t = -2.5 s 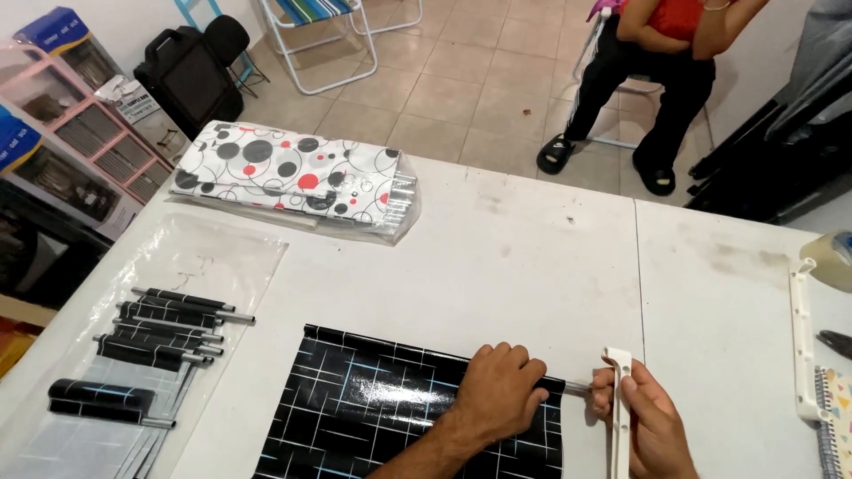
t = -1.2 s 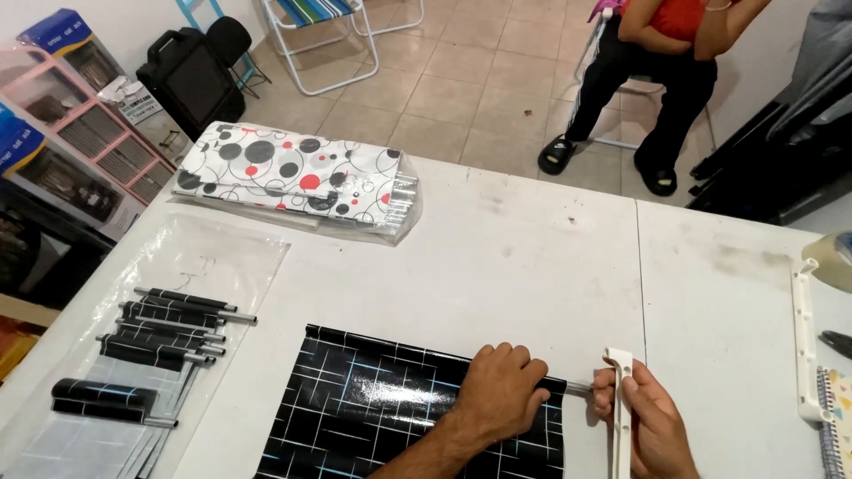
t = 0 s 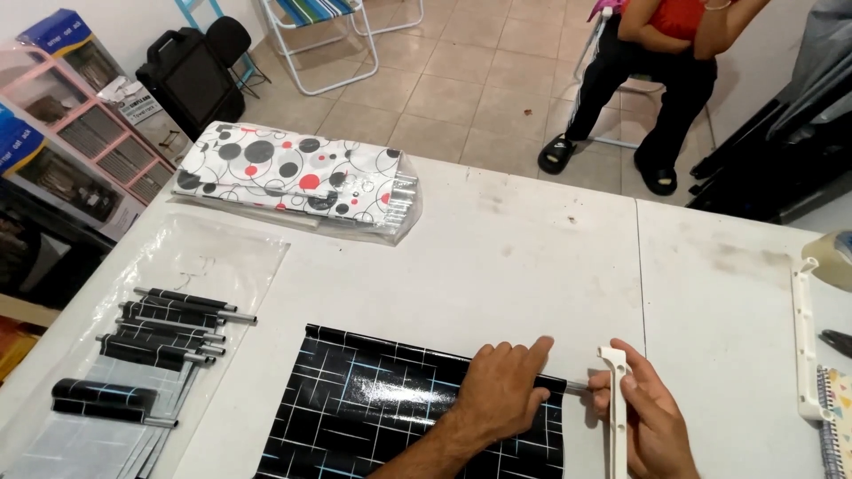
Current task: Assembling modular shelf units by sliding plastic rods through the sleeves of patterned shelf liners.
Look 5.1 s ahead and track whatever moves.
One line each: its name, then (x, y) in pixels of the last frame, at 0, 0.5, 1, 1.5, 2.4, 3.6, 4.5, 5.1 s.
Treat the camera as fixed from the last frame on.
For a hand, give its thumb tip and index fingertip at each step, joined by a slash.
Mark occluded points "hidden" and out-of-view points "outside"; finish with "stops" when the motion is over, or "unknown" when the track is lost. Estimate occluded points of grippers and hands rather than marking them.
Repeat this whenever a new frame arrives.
left hand: (549, 396)/(546, 354) (549, 395)/(539, 370) (548, 395)/(537, 375) (548, 395)/(538, 374) (545, 394)/(541, 369) (546, 397)/(545, 331) (546, 395)/(541, 353) (547, 395)/(538, 355)

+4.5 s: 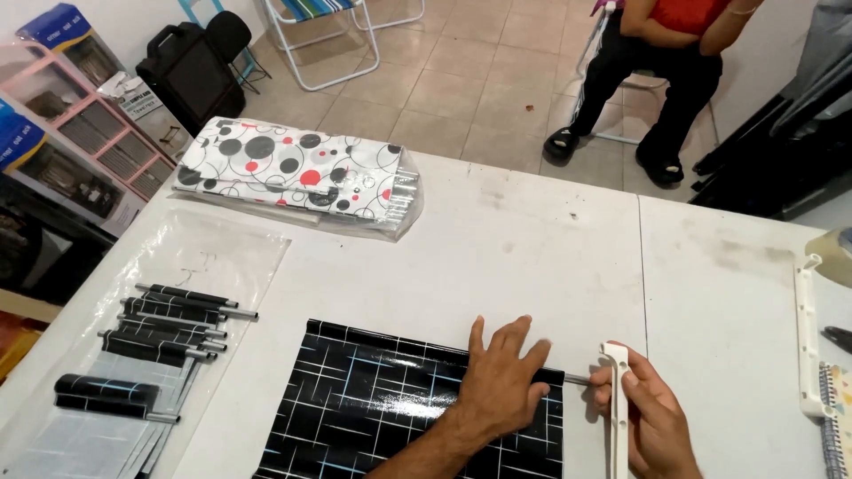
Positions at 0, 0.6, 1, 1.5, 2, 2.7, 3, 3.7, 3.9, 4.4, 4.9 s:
white plastic connector bar: (620, 436) (620, 439) (619, 439) (623, 453) outside outside outside outside outside stops
left hand: (547, 393)/(542, 351) (548, 393)/(539, 353) (547, 392)/(544, 336) (548, 385)/(540, 372) (562, 387)/(546, 382) (546, 381)/(549, 392) (545, 381)/(548, 391) (552, 384)/(549, 387) (560, 391)/(557, 392) (564, 391)/(558, 390) (553, 387)/(553, 393)
right hand: (627, 373)/(611, 347) (628, 375)/(611, 348) (628, 373)/(612, 348) (629, 376)/(623, 345) (621, 401)/(609, 369) (605, 403)/(606, 377) (611, 398)/(603, 374) (619, 397)/(605, 375) (615, 395)/(601, 377) (627, 392)/(613, 374) (620, 392)/(607, 375)

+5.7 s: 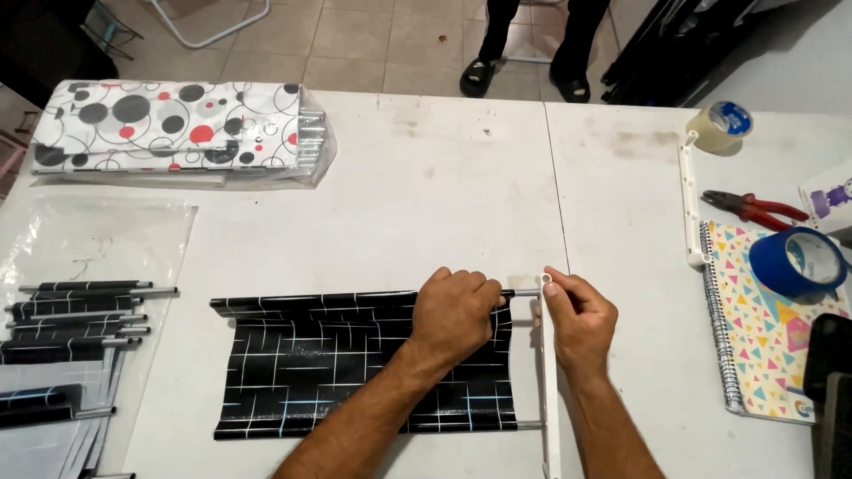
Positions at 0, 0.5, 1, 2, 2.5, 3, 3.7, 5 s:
black grid-patterned shelf liner with rods: (365, 365) (367, 359) (378, 351) (374, 466) (380, 464) (384, 456) (369, 457) (386, 382)
white plastic connector bar: (550, 375) (542, 370) (541, 358) (562, 465) (567, 460) (567, 454) (567, 455) outside
left hand: (489, 294)/(494, 301) (487, 293)/(490, 300) (528, 406)/(524, 397) outside outside outside outside outside
right hand: (548, 286)/(549, 270) (538, 283)/(538, 268) (542, 298)/(553, 272) outside/(570, 457) outside/(578, 458) outside/(581, 459) outside/(574, 474) outside/(576, 449)

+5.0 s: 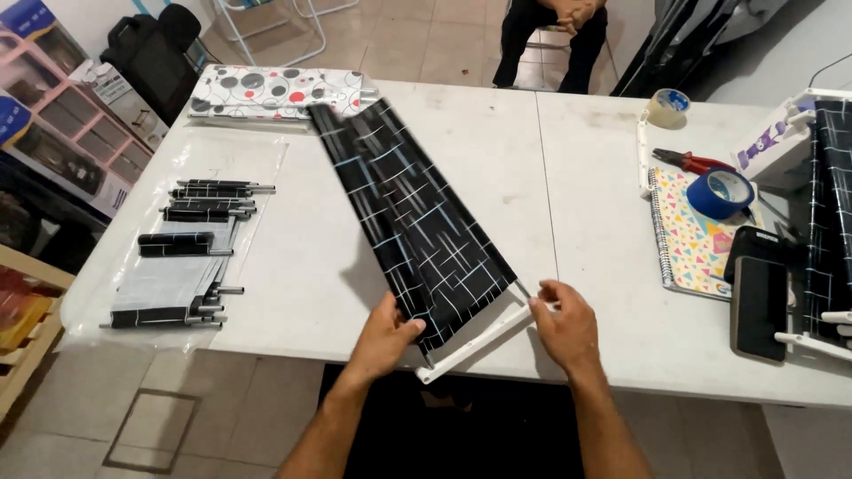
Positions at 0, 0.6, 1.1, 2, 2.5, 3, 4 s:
black grid-patterned shelf liner with rods: (413, 224) (484, 207) (489, 184) (491, 184) (485, 169) (481, 190) (512, 158)
white plastic connector bar: (485, 342) (466, 284) (466, 286) (463, 282) (450, 277) (460, 280) (447, 286)
left hand: (419, 323)/(415, 299) (410, 269)/(411, 274) (409, 261)/(405, 269) (408, 255)/(406, 264) (400, 237)/(405, 229) (403, 253)/(406, 256) (393, 229)/(401, 217)
right hand: (528, 304)/(538, 285) (524, 266)/(523, 263) (527, 269)/(526, 265) (526, 269)/(529, 273) (518, 273)/(522, 274) (523, 269)/(526, 267) (511, 277)/(514, 278)

